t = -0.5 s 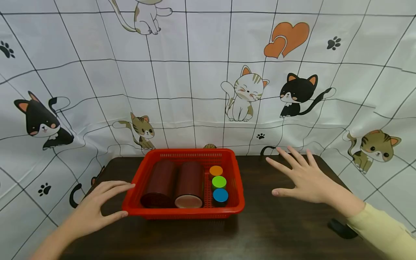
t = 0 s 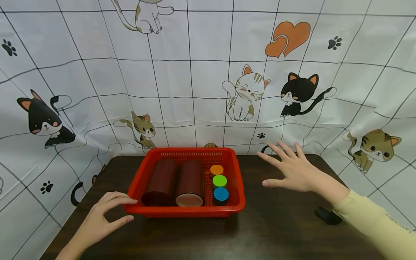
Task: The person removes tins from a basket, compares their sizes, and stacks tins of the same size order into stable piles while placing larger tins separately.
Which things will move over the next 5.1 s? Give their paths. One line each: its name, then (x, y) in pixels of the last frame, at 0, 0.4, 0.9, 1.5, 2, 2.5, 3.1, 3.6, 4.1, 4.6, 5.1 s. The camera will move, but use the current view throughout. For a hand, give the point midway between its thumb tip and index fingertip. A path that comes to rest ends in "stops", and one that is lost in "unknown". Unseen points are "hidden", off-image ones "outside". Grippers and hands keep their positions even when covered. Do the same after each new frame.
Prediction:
small orange tin: (216, 171) (216, 171) (216, 171) (216, 171) (216, 171) (216, 171) (212, 170) (212, 171) (213, 163) (213, 159) (214, 154)
right hand: (256, 167) (235, 154) (212, 146) (203, 145) (205, 157) (207, 164) (207, 171) (207, 172) (208, 165) (207, 159) (208, 155)

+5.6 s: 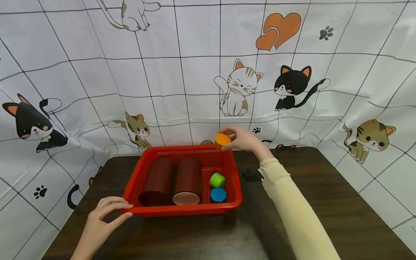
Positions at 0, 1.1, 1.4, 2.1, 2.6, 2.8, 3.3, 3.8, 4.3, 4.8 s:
small orange tin: (222, 142) (259, 153) (260, 158) (257, 164) stops
right hand: (219, 141) (255, 151) (256, 156) (255, 161) (255, 161) (255, 161) (254, 161) (254, 157) (239, 139) (217, 134)

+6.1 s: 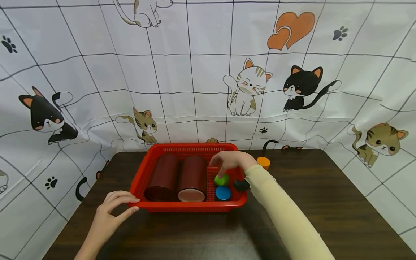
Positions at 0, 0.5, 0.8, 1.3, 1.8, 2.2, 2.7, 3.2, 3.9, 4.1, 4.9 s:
small lime green tin: (222, 180) (219, 180) (218, 179) (216, 172) (214, 167) (214, 159) (224, 145) (239, 140) (260, 141) (262, 144) (264, 153)
right hand: (211, 171) (216, 179) (216, 179) (214, 172) (213, 168) (211, 161) (221, 144) (236, 140) (257, 140) (259, 143) (262, 152)

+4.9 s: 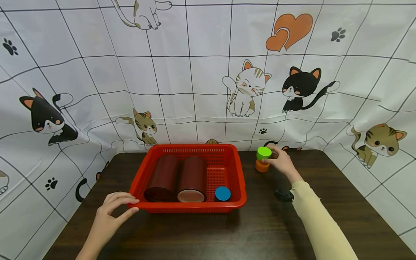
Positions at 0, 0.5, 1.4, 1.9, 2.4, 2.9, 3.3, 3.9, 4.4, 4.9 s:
right hand: (261, 153) (262, 154) (262, 157) (261, 156) (262, 157) (263, 157) (263, 146) (244, 133) (222, 138) (210, 151)

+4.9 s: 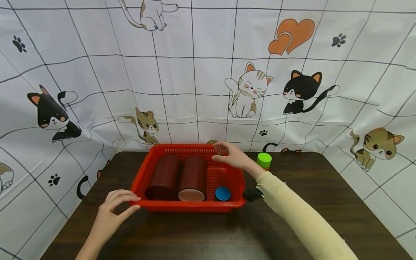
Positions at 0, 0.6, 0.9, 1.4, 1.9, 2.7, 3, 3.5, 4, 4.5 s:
small dark tin with blue lid: (222, 194) (222, 194) (222, 194) (221, 196) (218, 197) (216, 196) (217, 194) (216, 188) (217, 173) (219, 163)
right hand: (211, 151) (207, 175) (211, 184) (213, 192) (214, 198) (214, 195) (214, 193) (212, 185) (214, 172) (217, 161)

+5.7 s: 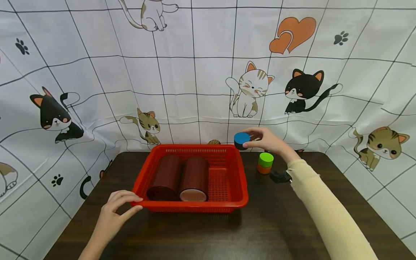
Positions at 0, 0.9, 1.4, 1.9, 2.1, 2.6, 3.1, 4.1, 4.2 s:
small dark tin with blue lid: (242, 141) (262, 144) (267, 147) (268, 151) stops
right hand: (240, 139) (260, 142) (265, 144) (266, 148) stops

